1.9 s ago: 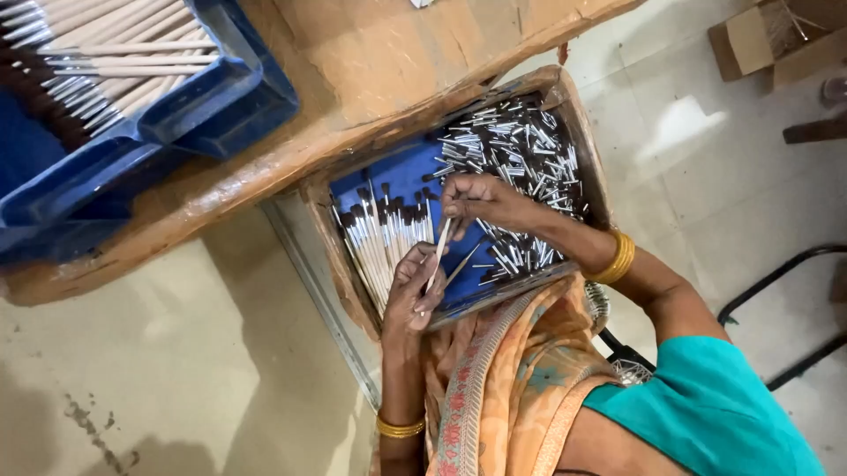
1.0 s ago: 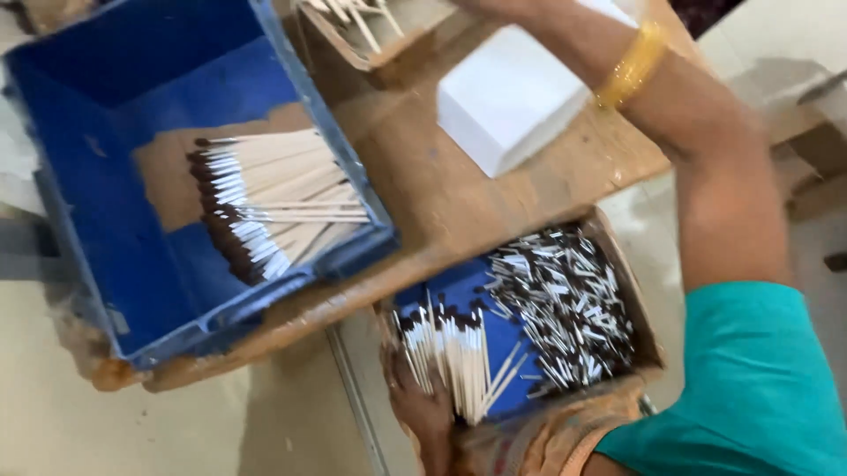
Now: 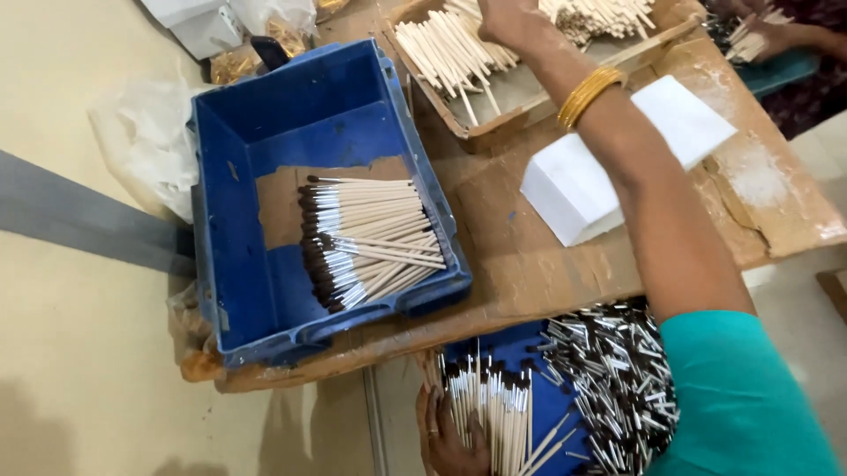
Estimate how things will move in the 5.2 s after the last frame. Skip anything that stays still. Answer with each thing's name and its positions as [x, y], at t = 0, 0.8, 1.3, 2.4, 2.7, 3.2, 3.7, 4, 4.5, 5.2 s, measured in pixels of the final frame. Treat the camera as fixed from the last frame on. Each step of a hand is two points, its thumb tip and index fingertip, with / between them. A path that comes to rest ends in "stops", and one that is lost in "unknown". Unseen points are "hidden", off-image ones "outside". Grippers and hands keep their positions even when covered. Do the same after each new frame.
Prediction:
bundle of wooden brush handles: hidden [488, 221] [543, 430] outside outside [529, 424] stops
left hand: [471, 414]/[445, 396] [521, 393]/[498, 363] [554, 439]/[553, 417] outside outside [554, 437]/[544, 410] [538, 433]/[529, 410] [556, 438]/[539, 406] [549, 432]/[542, 412] [547, 432]/[539, 409]
right hand: [484, 26]/[486, 15] [494, 261]/[493, 226] [548, 456]/[531, 459] outside [595, 454]/[573, 463] [573, 405]/[558, 396] [570, 459]/[556, 457] [561, 415]/[558, 410] [571, 453]/[554, 441] [566, 448]/[550, 443]

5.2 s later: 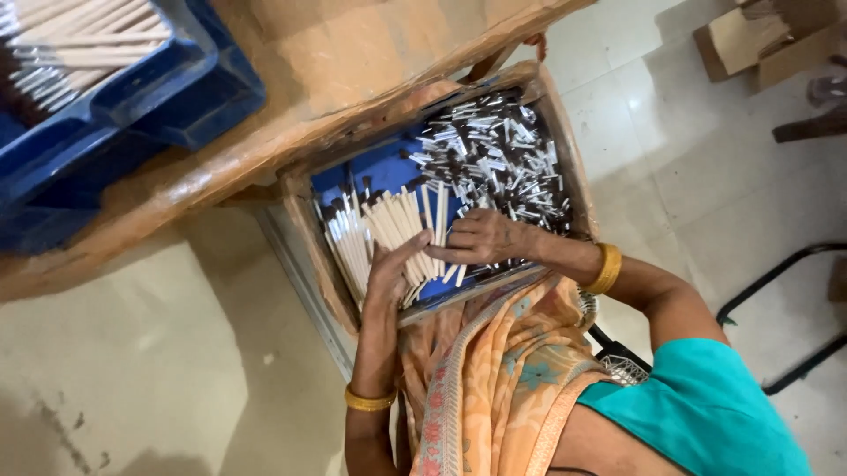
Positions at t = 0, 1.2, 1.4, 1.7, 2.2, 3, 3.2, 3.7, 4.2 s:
bundle of wooden brush handles: [409, 237] [428, 249] [429, 247] [431, 254] [432, 250] [423, 250] [423, 245] [427, 235] [452, 253]
left hand: [428, 240]/[422, 223] [448, 255]/[436, 235] [448, 256]/[439, 238] [450, 261]/[442, 244] [445, 259]/[436, 242] [437, 244]/[433, 232] [438, 246]/[431, 226] [438, 245]/[424, 223] [446, 249]/[442, 240]
right hand: [445, 250]/[427, 248] [440, 241]/[442, 242] [443, 241]/[442, 236] [457, 230]/[451, 214] [476, 234]/[471, 233] [463, 264]/[441, 255] [449, 245]/[452, 238] [460, 194]/[457, 205] outside

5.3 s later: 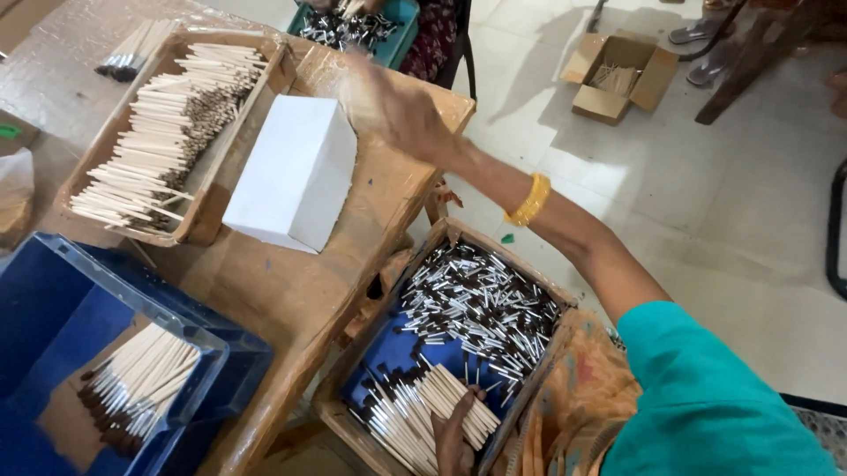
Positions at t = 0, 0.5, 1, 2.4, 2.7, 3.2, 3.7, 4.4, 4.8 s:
bundle of wooden brush handles: [457, 403] [441, 391] [460, 406] [440, 417] [433, 404] [443, 414] [448, 410] [461, 392] [463, 397]
right hand: [359, 127]/[363, 75] [475, 466]/[476, 454] [428, 369]/[419, 359] [491, 401]/[478, 386] [485, 389]/[475, 381] [481, 402]/[461, 422] [479, 398]/[460, 417] [458, 380]/[464, 380] [475, 375]/[474, 370]

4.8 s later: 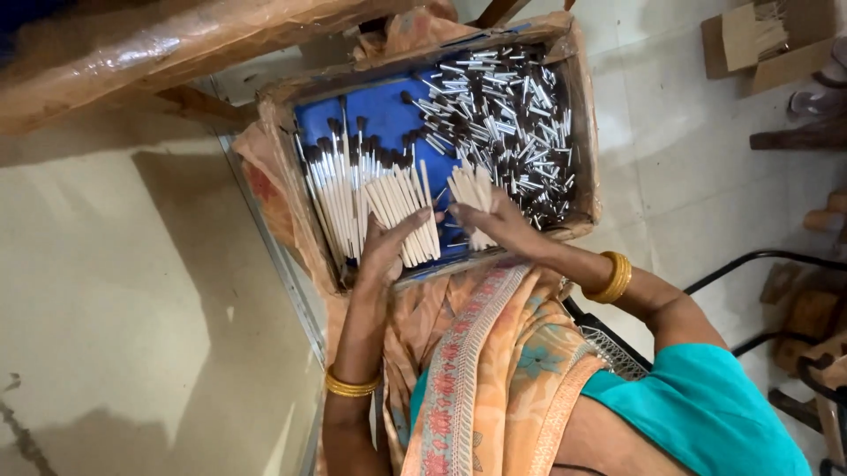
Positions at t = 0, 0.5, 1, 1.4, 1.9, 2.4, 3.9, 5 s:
bundle of wooden brush handles: [426, 214] [418, 225] [432, 212] [431, 211] [440, 215] [442, 217] [442, 237] [453, 220]
left hand: [423, 212]/[417, 194] [413, 213]/[412, 199] [429, 218]/[429, 207] [441, 225]/[418, 209] [438, 226]/[421, 208] [449, 234]/[435, 211] [435, 242]/[435, 199] [440, 243]/[444, 206]
right hand: [457, 206]/[454, 202] [461, 236]/[429, 230] [457, 199]/[455, 193] [438, 211]/[439, 201] [453, 200]/[452, 193] [446, 217]/[450, 201] [466, 235]/[451, 230] [465, 224]/[451, 203]

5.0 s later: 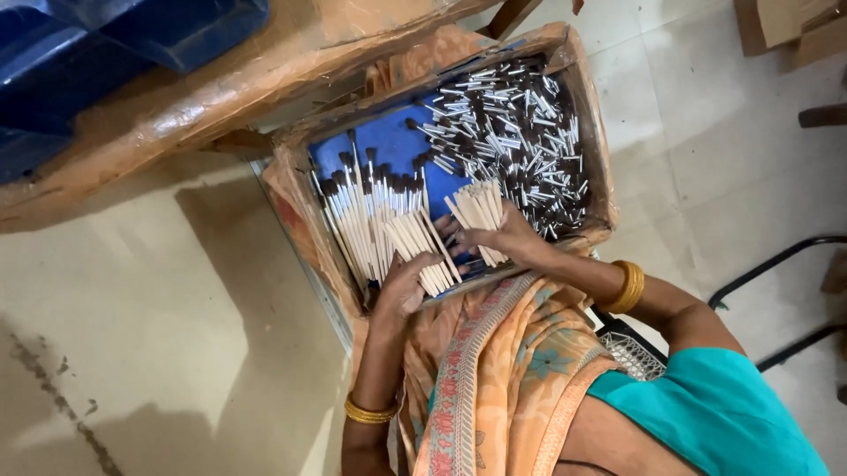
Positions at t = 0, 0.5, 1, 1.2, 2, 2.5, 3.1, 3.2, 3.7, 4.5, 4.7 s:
bundle of wooden brush handles: [453, 235] [444, 254] [442, 261] [448, 232] [457, 259] [455, 218] [470, 254] [465, 263] [468, 248] [460, 220] [455, 216]
left hand: [441, 259]/[445, 221] [435, 262]/[438, 227] [435, 258]/[443, 216] [438, 252]/[443, 223] [440, 256]/[445, 217] [450, 251]/[436, 209] [442, 247]/[455, 213] [440, 257]/[452, 218] [444, 253]/[445, 219] [440, 255]/[436, 209] [437, 253]/[435, 206]
right hand: [464, 239]/[450, 219] [468, 252]/[441, 252] [445, 257]/[440, 246] [448, 233]/[450, 217] [469, 258]/[459, 226] [448, 227]/[449, 208] [473, 249]/[461, 221] [465, 266]/[453, 242] [475, 246]/[451, 249] [447, 232]/[448, 200] [440, 237]/[443, 202]

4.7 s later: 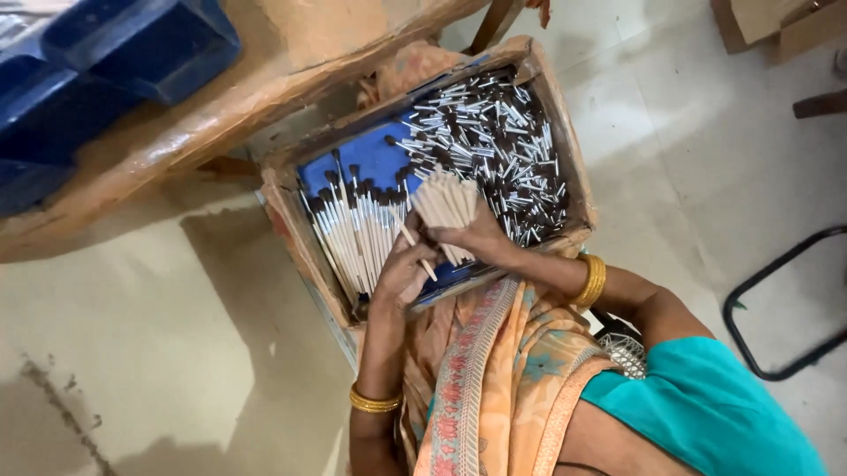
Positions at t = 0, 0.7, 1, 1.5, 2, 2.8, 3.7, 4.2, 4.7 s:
bundle of wooden brush handles: [446, 214] [482, 190] [513, 174] [539, 177] outside outside [434, 40] outside outside
left hand: [434, 252]/[428, 206] [483, 289]/[478, 271] [485, 277]/[502, 266] outside [385, 1]/outside outside [496, 103]/[388, 35] outside outside
right hand: [433, 235]/[433, 202] [462, 197]/[451, 184] [495, 176]/[485, 160] [519, 190]/[509, 160] [359, 64]/outside [341, 86]/[305, 38] [431, 187]/[416, 150] outside outside

